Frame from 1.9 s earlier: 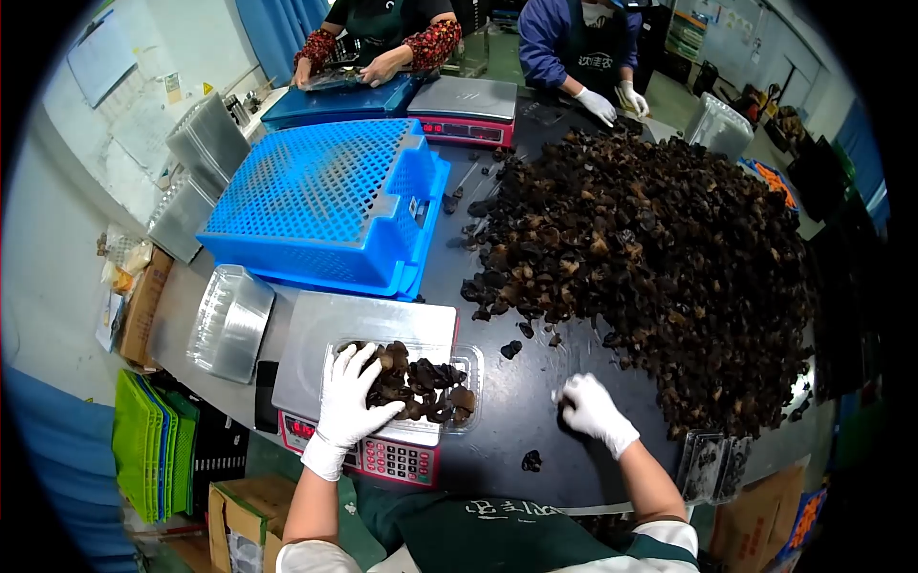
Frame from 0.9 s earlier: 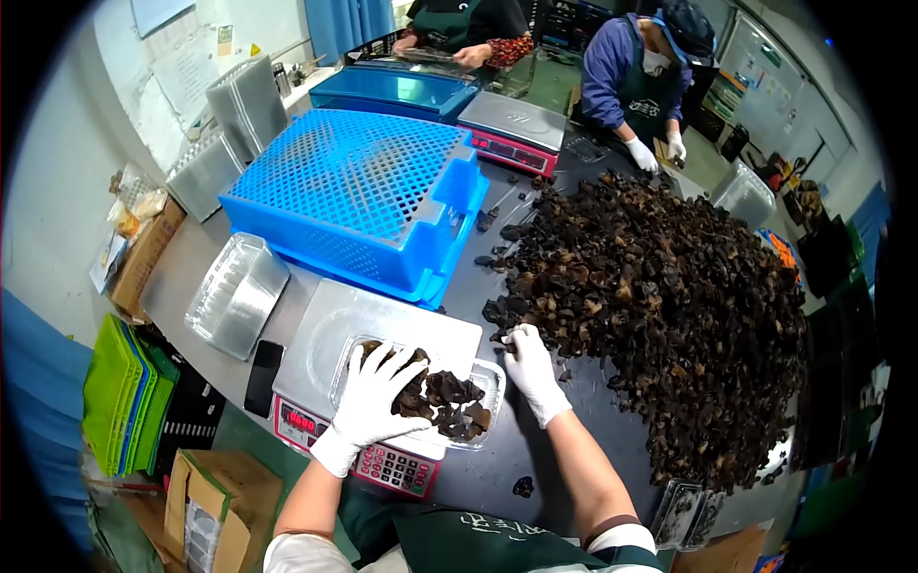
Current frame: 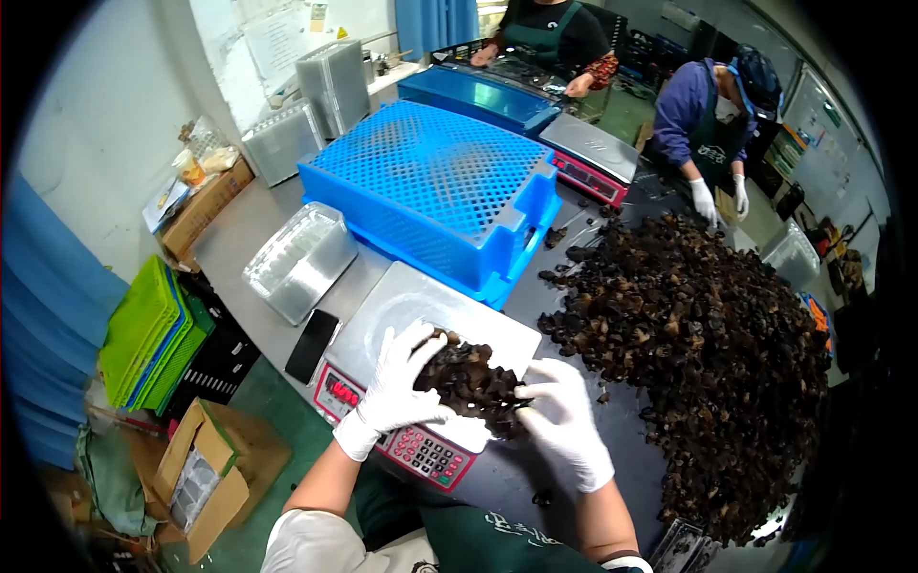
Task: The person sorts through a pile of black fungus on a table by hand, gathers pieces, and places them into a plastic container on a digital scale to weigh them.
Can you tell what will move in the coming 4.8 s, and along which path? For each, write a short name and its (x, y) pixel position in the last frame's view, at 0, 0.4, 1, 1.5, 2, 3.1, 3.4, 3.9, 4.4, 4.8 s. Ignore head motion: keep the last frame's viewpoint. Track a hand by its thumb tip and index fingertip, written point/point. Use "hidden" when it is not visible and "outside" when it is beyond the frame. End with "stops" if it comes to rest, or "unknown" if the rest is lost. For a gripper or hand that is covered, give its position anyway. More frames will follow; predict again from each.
clear plastic tray of black fungus: (468, 384) (470, 381) (474, 385) (473, 385) (473, 385) (473, 385) (473, 385) (473, 385) (469, 375) (461, 246)
left hand: (449, 413)/(440, 341) (339, 332)/(343, 313) (396, 362)/(398, 336) (473, 377)/(481, 368) (482, 387)/(492, 365) (537, 540)/(554, 501) (523, 560)/(537, 536) (488, 516)/(500, 499) (399, 362)/(400, 346) (394, 239)/(399, 227)
right hand: (522, 416)/(523, 395) (568, 423)/(568, 413) (544, 423)/(549, 402) (564, 355)/(566, 337) (567, 363)/(569, 354) (555, 482)/(550, 478) (515, 493)/(521, 484) (560, 546)/(559, 535) (543, 418)/(544, 401) (536, 279)/(534, 271)

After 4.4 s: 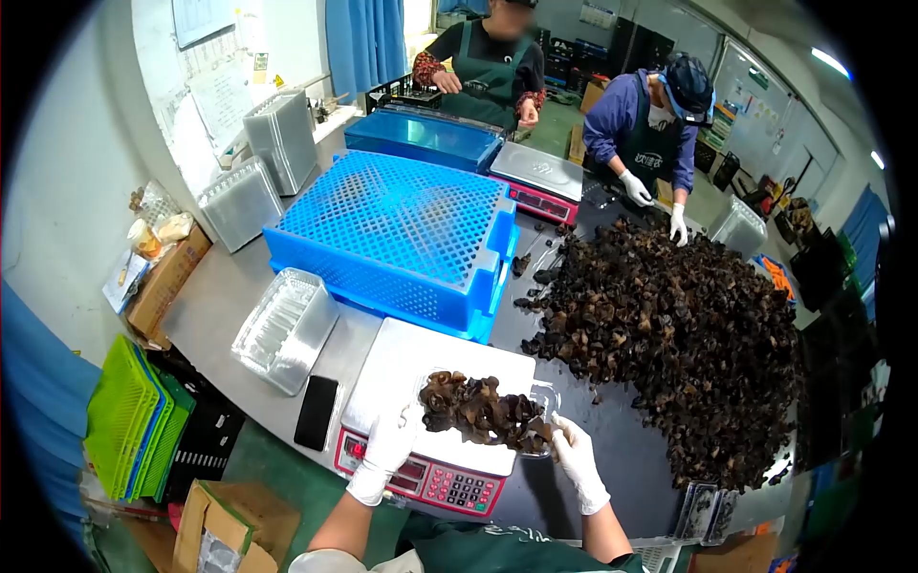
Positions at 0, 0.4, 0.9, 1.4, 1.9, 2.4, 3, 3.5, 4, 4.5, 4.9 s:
clear plastic tray of black fungus: (483, 410) (452, 296) (414, 190) (414, 190) hidden hidden hidden hidden hidden hidden hidden
white plastic basket: (656, 559) (656, 559) (656, 559) (656, 559) (656, 559) outside outside outside stops
left hand: (416, 413)/(412, 398) (382, 297)/(383, 284) (339, 233)/(334, 218) (284, 325)/(281, 320) (470, 339)/(472, 324) (564, 410)/(570, 399) (549, 388)/(555, 378) (558, 389)/(566, 378) (531, 380)/(540, 370) (475, 378)/(486, 366) (420, 387)/(430, 374)
right hand: (554, 430)/(550, 416) (524, 312)/(519, 305) (480, 233)/(482, 224) (651, 440)/(651, 429) outside (549, 563)/(551, 562) outside outside outside outside outside

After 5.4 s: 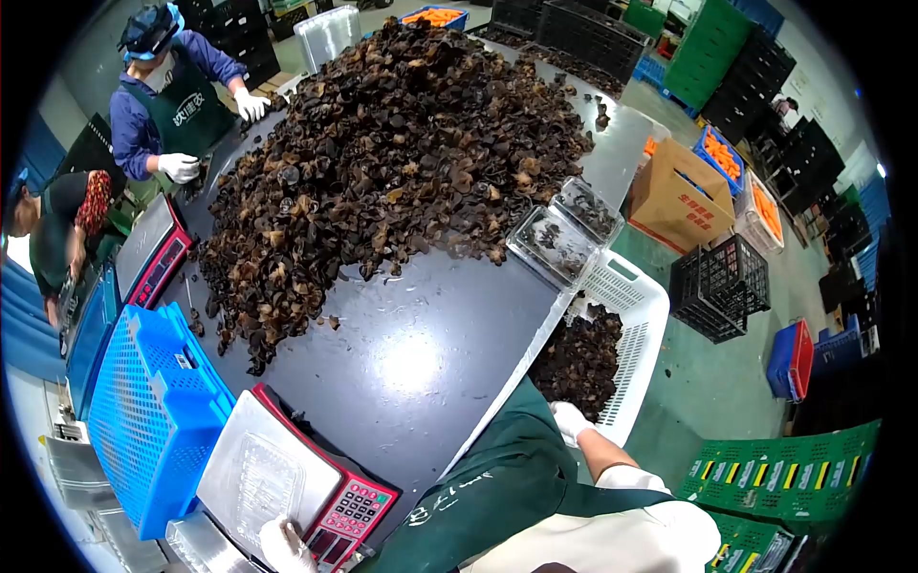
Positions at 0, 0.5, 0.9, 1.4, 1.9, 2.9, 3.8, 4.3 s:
white plastic basket: (595, 351) (608, 321) stops
large handful of black fungus: hidden hidden hidden hidden (410, 353) (410, 391) stops
left hand: (291, 531)/(268, 517) (339, 476)/(320, 467) (399, 424)/(375, 399) (406, 372)/(372, 342) (395, 413)/(384, 404) (413, 437)/(367, 413) (401, 439)/(359, 415) (386, 421)/(363, 394)
right hand: (545, 409)/(545, 415) (473, 232)/(464, 217) (373, 322)/(360, 292) (402, 263)/(399, 230) (439, 358)/(421, 332) (355, 314)/(349, 311) (484, 380)/(487, 371) (438, 359)/(429, 356)

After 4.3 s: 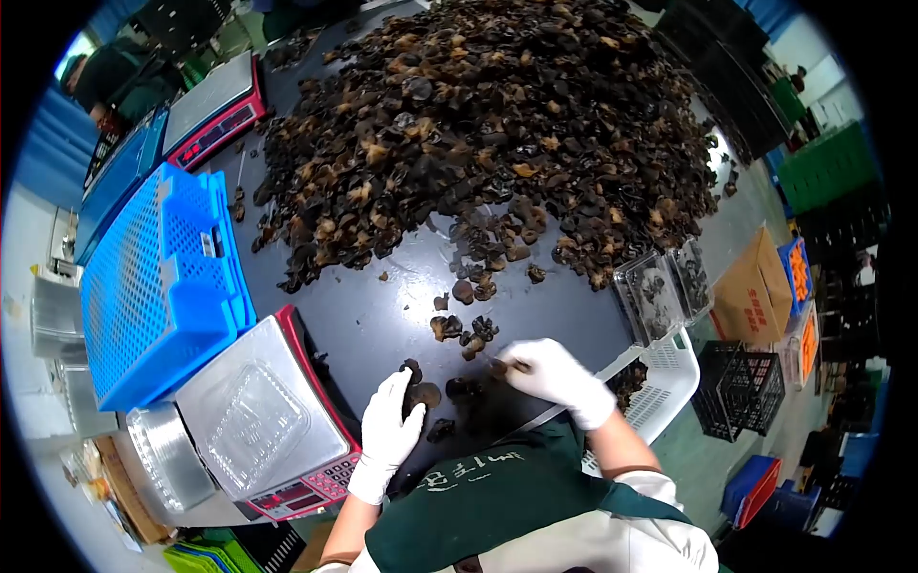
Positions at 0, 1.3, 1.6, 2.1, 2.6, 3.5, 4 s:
left hand: (420, 408)/(408, 371) (482, 228)/(483, 206) (469, 270)/(472, 257) (425, 359)/(422, 355) (438, 279)/(435, 247) (438, 448)/(408, 398) (440, 420)/(386, 355)
right hand: (507, 373)/(498, 364) (574, 318)/(565, 308) (486, 244)/(485, 221) (503, 288)/(494, 284) (568, 343)/(568, 333) (517, 388)/(511, 362) (465, 419)/(470, 343)

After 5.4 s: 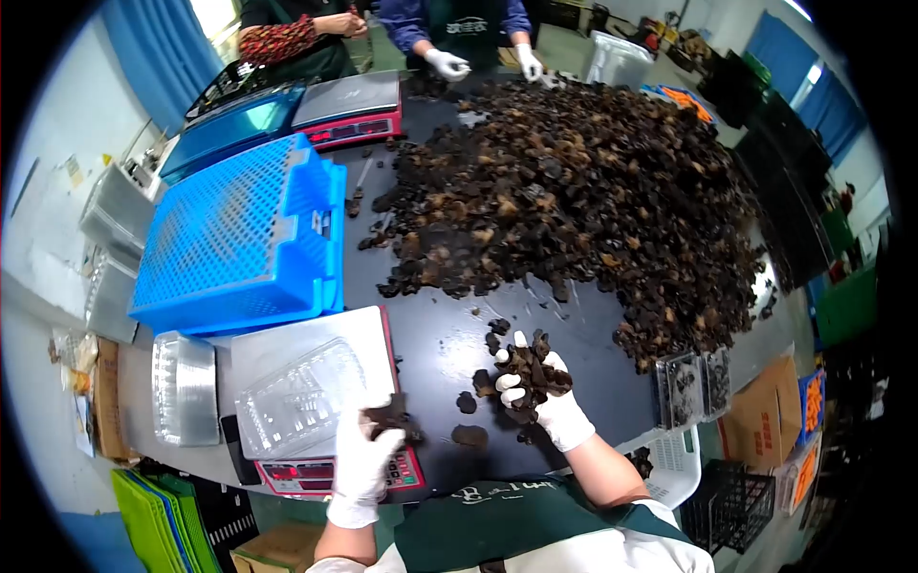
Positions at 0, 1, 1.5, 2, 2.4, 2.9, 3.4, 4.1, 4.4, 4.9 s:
large handful of black fungus: (532, 377) (480, 391) (481, 378) (321, 378) (304, 394) (315, 390) stops
small handful of black fungus: hidden hidden hidden hidden hidden (482, 390) (482, 390) (486, 390) (478, 401) (476, 451)
left hand: (401, 434)/(385, 400) (454, 392)/(454, 374) (365, 386)/(366, 384) (261, 422)/(258, 412) (254, 424)/(248, 418) (459, 467)/(462, 439) (483, 453)/(491, 426) (487, 396)/(484, 369) (459, 412)/(456, 384) (463, 425)/(491, 431)
right hand: (541, 351)/(520, 343) (474, 361)/(452, 353) (475, 348)/(453, 353) (301, 388)/(289, 362) (296, 387)/(295, 354) (501, 439)/(493, 437) (554, 415)/(563, 387) (533, 430)/(534, 422) (512, 400)/(497, 382) (479, 447)/(473, 432)

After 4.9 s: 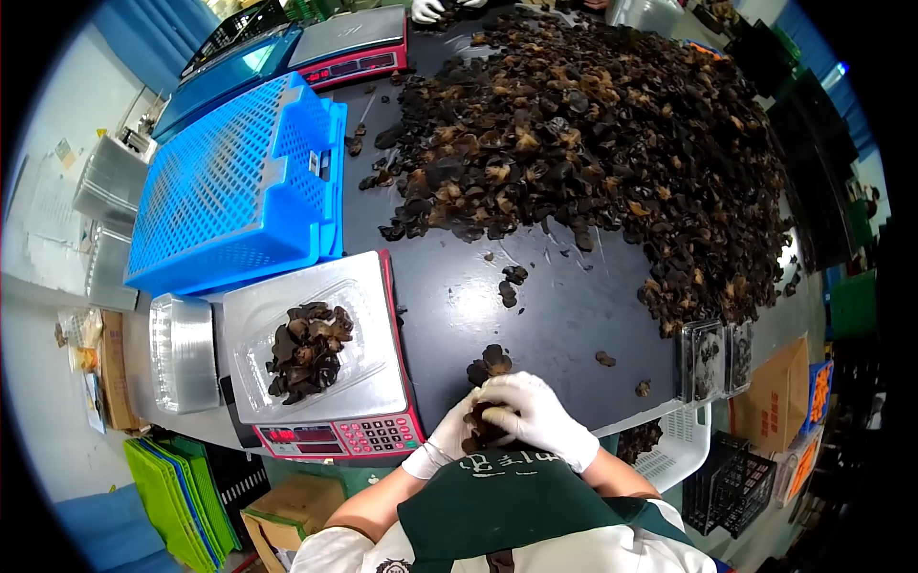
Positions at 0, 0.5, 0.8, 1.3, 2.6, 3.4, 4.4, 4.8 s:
small handful of black fungus: (485, 417) (473, 424) (478, 419) (284, 382) hidden hidden hidden hidden
few black fungus pieces: (511, 284) (511, 284) (511, 284) (511, 284) (511, 284) (512, 280) (562, 407) (566, 414)
left hand: (472, 385)/(502, 393) (450, 389)/(488, 391) (459, 387)/(496, 386) (272, 380)/(277, 367) (309, 364)/(302, 356) (548, 327)/(550, 308) (591, 393)/(600, 385) (578, 436)/(577, 382)
right hand: (488, 415)/(482, 397) (496, 372)/(487, 359) (497, 405)/(484, 385) (516, 383)/(507, 365) (496, 386)/(488, 369) (601, 351)/(601, 334) (626, 417)/(629, 396) (589, 421)/(590, 398)

